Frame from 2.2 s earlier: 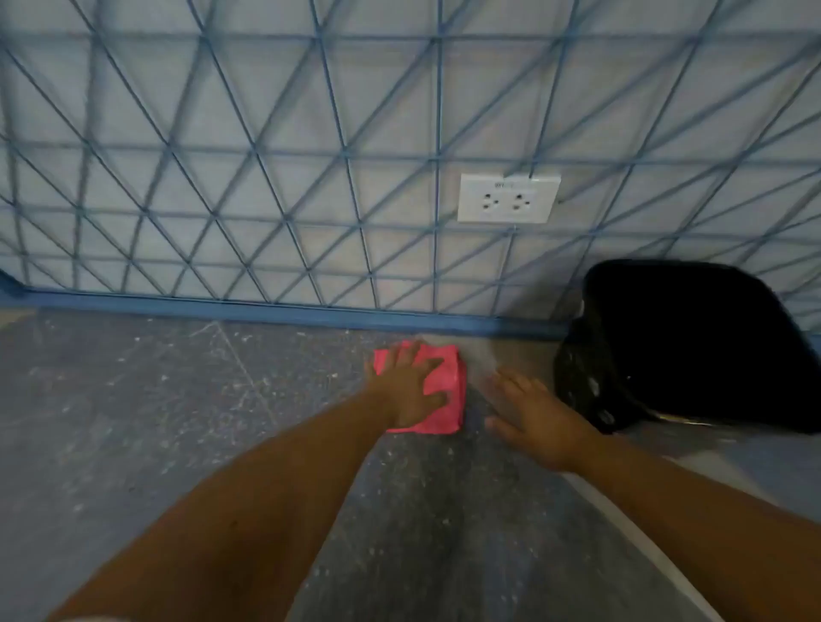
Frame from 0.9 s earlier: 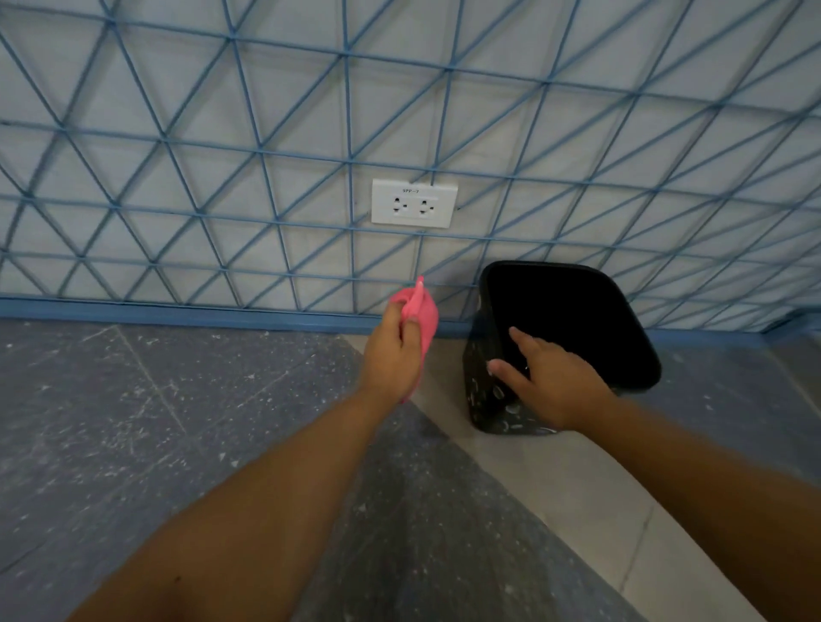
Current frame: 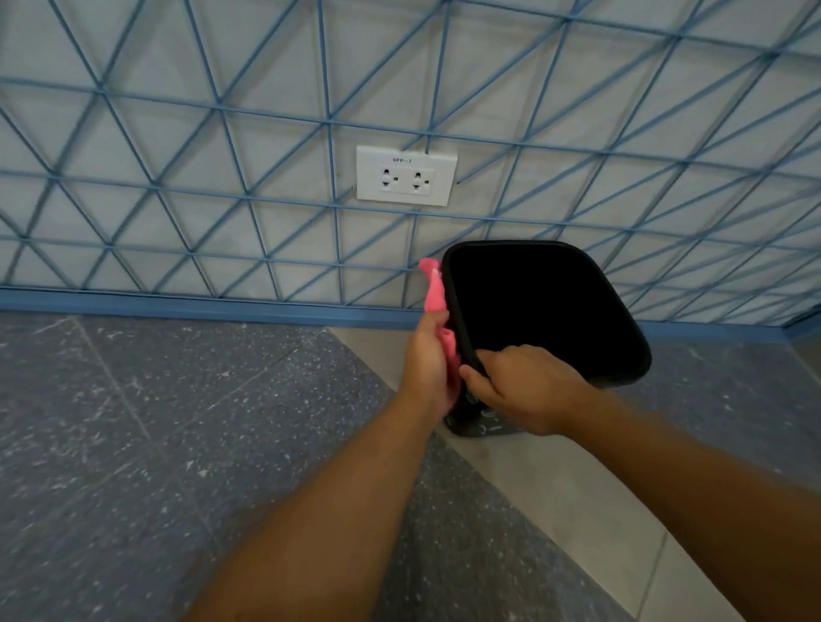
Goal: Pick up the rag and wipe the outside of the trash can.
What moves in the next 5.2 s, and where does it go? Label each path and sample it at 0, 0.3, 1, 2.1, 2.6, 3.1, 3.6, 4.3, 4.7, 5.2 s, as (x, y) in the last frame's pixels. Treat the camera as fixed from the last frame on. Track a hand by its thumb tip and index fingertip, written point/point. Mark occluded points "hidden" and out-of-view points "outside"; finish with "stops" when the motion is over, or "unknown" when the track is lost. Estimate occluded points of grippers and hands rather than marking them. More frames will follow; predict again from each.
pink rag: (437, 314) (437, 309) (435, 303) (428, 323) (429, 304) (429, 317) (427, 303) (425, 306) (423, 279) (423, 283)
left hand: (445, 311)/(445, 321) (440, 308)/(466, 306) (441, 300)/(455, 294) (444, 320)/(455, 313) (434, 310)/(453, 312) (435, 312)/(444, 300) (435, 307)/(439, 297) (428, 303)/(446, 296) (427, 288)/(439, 290) (422, 287)/(445, 293)
right hand: (458, 365)/(481, 380) (457, 365)/(480, 377) (455, 365)/(478, 377) (450, 374)/(476, 383) (449, 374)/(474, 385) (448, 375)/(470, 385) (445, 373)/(468, 384) (445, 378)/(470, 390) (442, 380)/(468, 390) (442, 377)/(460, 383)

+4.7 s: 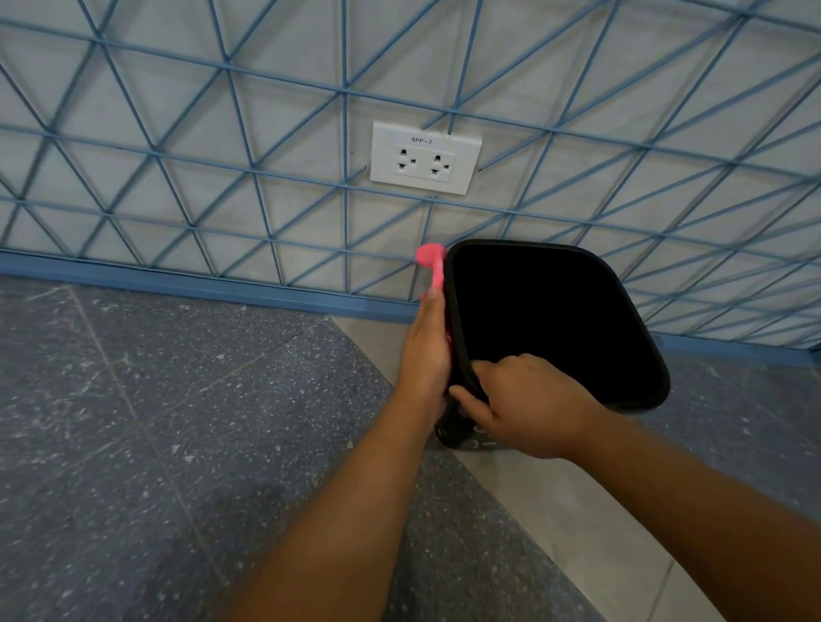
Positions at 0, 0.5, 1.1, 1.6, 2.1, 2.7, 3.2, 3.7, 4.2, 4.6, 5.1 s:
pink rag: (435, 272) (434, 276) (433, 275) (430, 287) (427, 311) (427, 296) (424, 293) (425, 283) (423, 292) (424, 295) (433, 372)
black trash can: (550, 335) (549, 332) (547, 332) (547, 334) (546, 331) (543, 329) (539, 328) (538, 327) (537, 327) (538, 325) (531, 328)
left hand: (438, 282)/(450, 285) (433, 280)/(457, 288) (437, 283)/(462, 299) (436, 290)/(442, 283) (432, 300)/(447, 299) (435, 282)/(445, 284) (428, 267)/(450, 287) (432, 268)/(449, 287) (431, 274)/(449, 288) (429, 290)/(435, 277) (436, 390)/(439, 367)

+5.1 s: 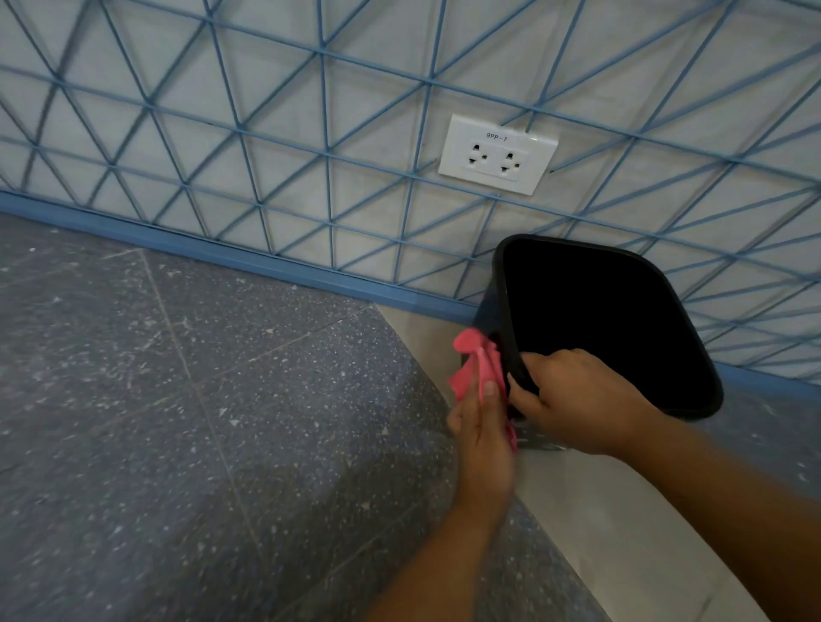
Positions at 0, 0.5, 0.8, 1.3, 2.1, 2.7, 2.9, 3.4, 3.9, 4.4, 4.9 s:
pink rag: (478, 369) (485, 360) (486, 362) (479, 354) (482, 345) (480, 355) (483, 349) (475, 338) (471, 350) (476, 341) (478, 336)
left hand: (481, 387)/(484, 366) (486, 373)/(501, 350) (484, 373)/(498, 351) (480, 359)/(495, 341) (485, 358)/(500, 345) (481, 369)/(500, 353) (481, 365)/(492, 347) (470, 347)/(491, 335) (470, 361)/(492, 352) (485, 353)/(499, 337) (478, 347)/(495, 334)
right hand: (500, 380)/(524, 386) (503, 375)/(524, 385) (503, 377)/(525, 384) (503, 379)/(524, 388) (504, 382)/(526, 393) (499, 375)/(533, 393) (499, 375)/(531, 393) (489, 371)/(515, 386) (496, 383)/(525, 400) (494, 385)/(523, 398) (494, 380)/(534, 402)

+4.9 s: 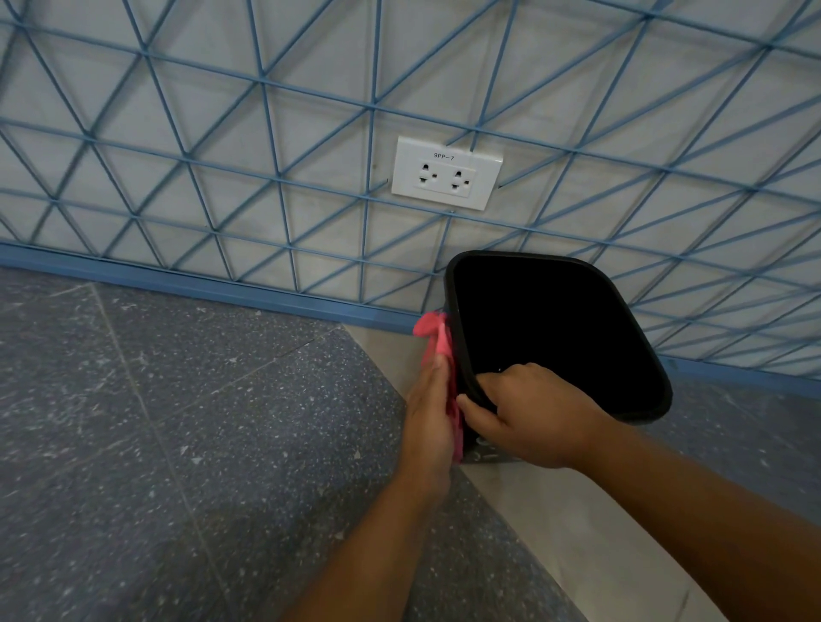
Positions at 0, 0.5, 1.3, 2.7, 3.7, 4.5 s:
pink rag: (441, 351) (439, 355) (436, 355) (436, 371) (425, 411) (428, 406)
left hand: (440, 363)/(458, 348) (437, 374)/(450, 356) (437, 370)/(454, 354) (439, 396)/(444, 370) (435, 396)/(442, 392) (429, 391)/(441, 377)

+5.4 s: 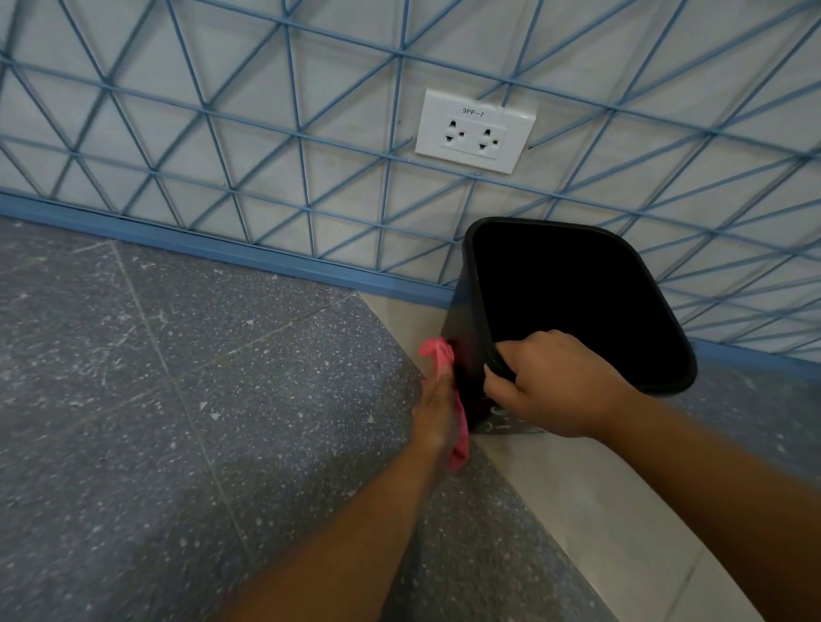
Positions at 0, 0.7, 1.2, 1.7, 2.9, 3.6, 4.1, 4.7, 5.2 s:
pink rag: (445, 372) (446, 362) (441, 367) (444, 360) (445, 348) (443, 356) (448, 339) (390, 355) (441, 279)
black trash can: (566, 318) (567, 317) (566, 317) (566, 317) (567, 315) (564, 316) (565, 313) (524, 312) (530, 304)
left hand: (446, 342)/(464, 338) (446, 341)/(465, 343) (447, 345)/(462, 345) (451, 357)/(456, 348) (447, 343)/(457, 334) (444, 353)/(457, 342) (451, 343)/(460, 333) (376, 337)/(395, 328) (442, 278)/(457, 272)

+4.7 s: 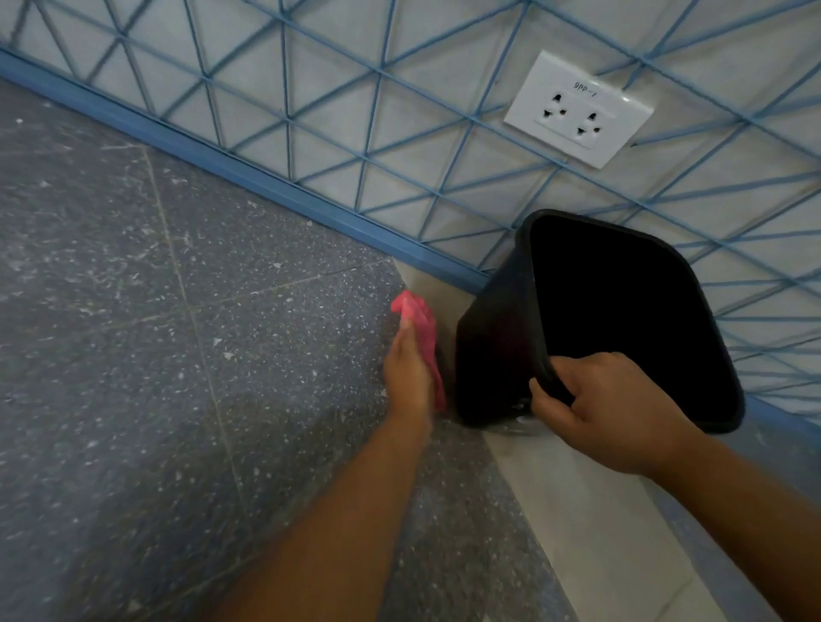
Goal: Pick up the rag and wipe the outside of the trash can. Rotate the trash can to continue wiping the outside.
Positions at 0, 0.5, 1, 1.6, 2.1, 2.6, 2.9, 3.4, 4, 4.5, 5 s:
pink rag: (421, 333) (493, 266) (501, 248) (489, 250) (461, 379) (455, 369) (495, 329) (455, 337) (469, 315) (454, 334) (518, 304)
black trash can: (597, 326) (605, 318) (617, 317) (613, 313) (613, 321) (619, 324) (629, 327) (648, 377) (651, 363) (663, 393) (667, 380)
left hand: (411, 312)/(430, 306) (497, 266)/(509, 262) (505, 241)/(516, 232) (494, 248)/(509, 238) (474, 354)/(497, 352) (467, 356)/(471, 341) (479, 314)/(512, 313) (494, 273)/(490, 299) (503, 263)/(482, 278) (465, 301)/(455, 298) (534, 315)/(539, 313)
right hand: (527, 385)/(565, 413) (523, 379)/(563, 400) (520, 380)/(563, 399) (516, 378)/(555, 396) (523, 377)/(554, 392) (520, 373)/(555, 391) (519, 372)/(554, 387) (513, 316)/(536, 352) (608, 441)/(598, 419) (577, 442)/(583, 425) (539, 394)/(553, 406)

